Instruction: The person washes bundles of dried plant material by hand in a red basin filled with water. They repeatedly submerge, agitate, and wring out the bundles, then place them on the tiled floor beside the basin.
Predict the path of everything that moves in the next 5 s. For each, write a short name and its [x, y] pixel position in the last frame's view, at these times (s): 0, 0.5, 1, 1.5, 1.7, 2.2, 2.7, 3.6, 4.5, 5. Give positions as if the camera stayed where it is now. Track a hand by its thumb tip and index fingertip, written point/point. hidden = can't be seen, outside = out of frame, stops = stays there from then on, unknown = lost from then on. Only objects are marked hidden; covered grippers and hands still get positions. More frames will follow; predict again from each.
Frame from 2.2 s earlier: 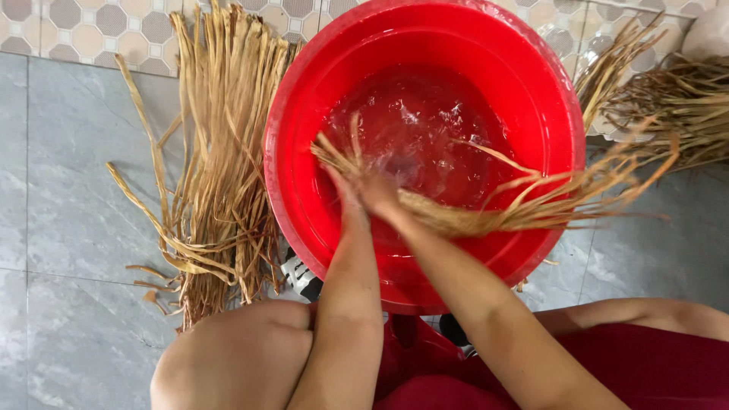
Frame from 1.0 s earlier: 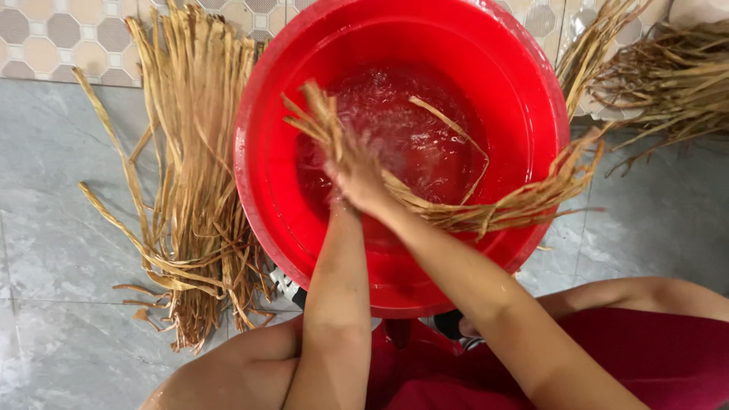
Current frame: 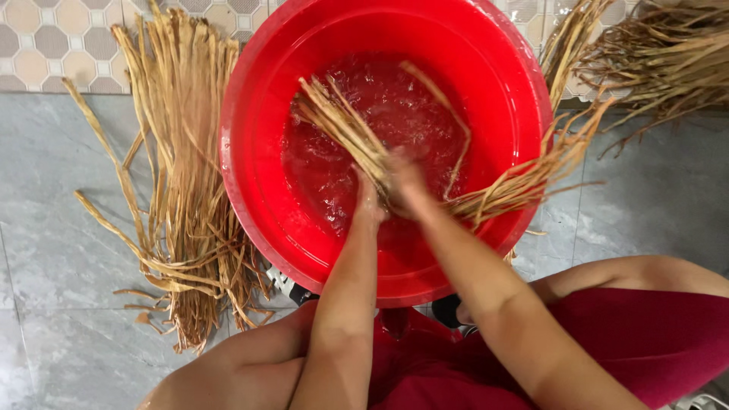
bundle of dried tan plant stalks: [412, 205] [411, 205] [404, 231] [389, 218] [390, 197] [374, 179] [395, 202] [342, 212] [353, 226] [396, 223]
left hand: [348, 162]/[368, 166] [359, 146]/[382, 145] [384, 167]/[367, 182] [361, 159]/[366, 165] [343, 160]/[354, 165] [307, 170]/[321, 171] [381, 174]/[375, 207] [343, 166]/[361, 147] [383, 174]/[385, 187] [311, 156]/[270, 159]
right hand: [384, 155]/[383, 165] [384, 161]/[378, 170] [422, 141]/[424, 130] [388, 230]/[384, 200] [408, 200]/[407, 196] [369, 181]/[381, 195] [425, 166]/[432, 161] [348, 162]/[352, 150] [411, 162]/[393, 170] [458, 133]/[467, 142]

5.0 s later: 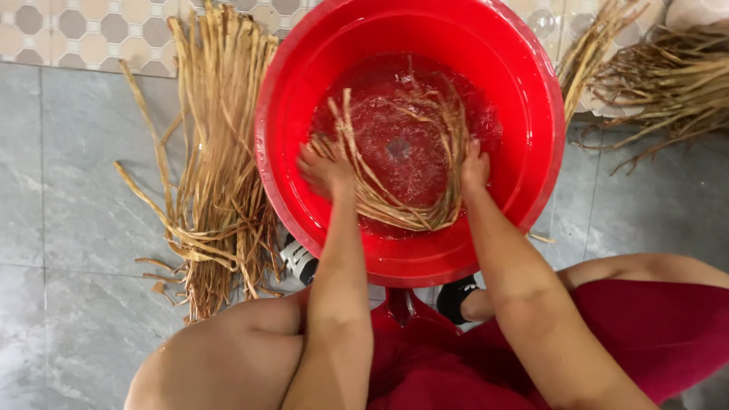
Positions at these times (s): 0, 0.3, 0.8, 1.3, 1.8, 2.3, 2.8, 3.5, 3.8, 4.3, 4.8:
bundle of dried tan plant stalks: [410, 218] [401, 221] [415, 107] [423, 131] [416, 147] [412, 125] [448, 126] [437, 122] [458, 138] [446, 142] [411, 121]
left hand: [336, 144]/[298, 145] [383, 171]/[350, 183] [447, 72]/[433, 47] [489, 119]/[466, 91] [474, 133]/[490, 85] [469, 74]/[461, 39] [498, 83]/[474, 64] [419, 54]/[440, 50] [444, 48]/[472, 28] [436, 32]/[471, 41] outside/[435, 11]
right hand: [475, 137]/[484, 148] [414, 190]/[418, 173] [484, 58]/[489, 79] outside outside [524, 9]/[511, 8] [507, 7]/outside [418, 53]/[403, 20] [437, 54]/outside [475, 22]/outside outside

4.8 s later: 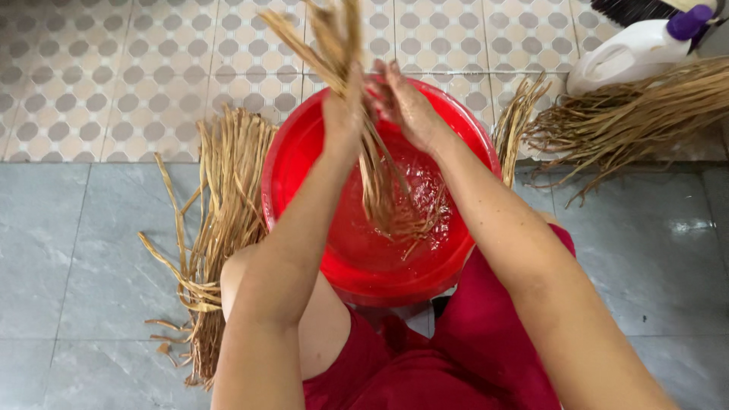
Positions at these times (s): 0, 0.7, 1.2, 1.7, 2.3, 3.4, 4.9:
bundle of dried tan plant stalks: [367, 142] [377, 114] [335, 112] [284, 128] [365, 129] [373, 177] [383, 115]
left hand: [356, 66]/[373, 88] [348, 82]/[375, 74] [289, 50]/[314, 64] [153, 50]/[178, 65] [374, 152]/[369, 138] [344, 142]/[337, 118] [328, 170]/[324, 146]
right hand: [388, 75]/[371, 72] [378, 75]/[386, 43] [335, 131]/[341, 83] [393, 178]/[390, 165] [390, 144]/[368, 84] [372, 263]/[376, 253] [432, 159]/[428, 143]

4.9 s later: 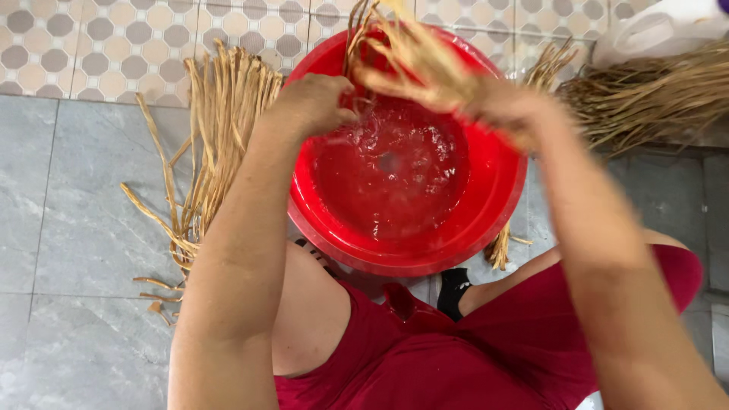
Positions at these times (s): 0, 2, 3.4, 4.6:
bundle of dried tan plant stalks: [416, 57] [471, 16] [567, 81] [567, 81]
left hand: [355, 121]/[350, 91] [434, 116]/[437, 81] [235, 77]/[231, 80] [256, 191]/[211, 183]
right hand: [468, 114]/[463, 95] [713, 56]/[707, 62] [537, 103]/[524, 81] [451, 125]/[447, 106]

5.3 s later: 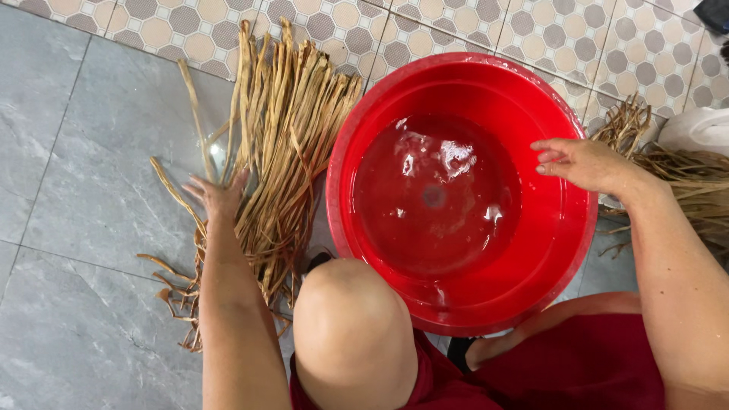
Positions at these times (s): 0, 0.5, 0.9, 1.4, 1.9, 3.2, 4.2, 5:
bundle of dried tan plant stalks: [251, 165] [263, 177] [203, 186] [211, 213] [600, 215] [626, 201] [476, 176] [504, 179]
left hand: [248, 170]/[186, 175] [283, 171]/[252, 165] [222, 152]/[217, 152] [219, 35]/[212, 35] outside/[680, 0] [417, 143]/[413, 159] [465, 202]/[463, 203] [407, 126]/[408, 128]
right hand: [539, 170]/[537, 148] [531, 165]/[525, 143] [536, 161]/[532, 136] [556, 170]/[546, 141] [674, 194]/[646, 78] [684, 171]/[679, 131] [459, 176]/[454, 172] [481, 175]/[477, 168]

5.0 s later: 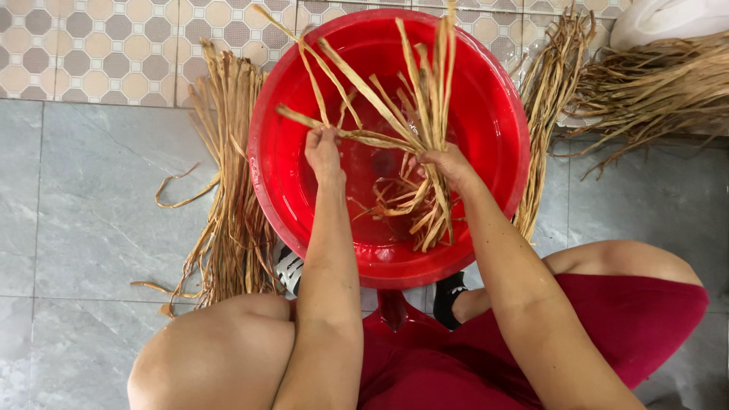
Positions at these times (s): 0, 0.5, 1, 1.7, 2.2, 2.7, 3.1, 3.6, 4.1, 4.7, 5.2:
bundle of dried tan plant stalks: [433, 159] [450, 162] [449, 169] [442, 174] [432, 174] [385, 206] [391, 205] [381, 179] [379, 217] [390, 206] [387, 206]
left hand: [330, 126]/[332, 128] [245, 104]/[244, 100] [366, 104]/[367, 93] [433, 186]/[442, 181] [359, 162]/[363, 164] [359, 195]/[355, 199] [357, 173]/[356, 186] [336, 114]/[368, 118] [369, 186]/[363, 192] [371, 174]/[374, 176] [353, 160]/[356, 175]
right hand: [418, 157]/[416, 149] [438, 163]/[438, 154] [438, 167]/[431, 168] [433, 162]/[428, 164] [420, 166]/[414, 165] [395, 204]/[395, 201] [388, 200]/[392, 199] [376, 192]/[376, 195] [403, 142]/[400, 139] [416, 153]/[427, 138] [394, 165]/[390, 172]

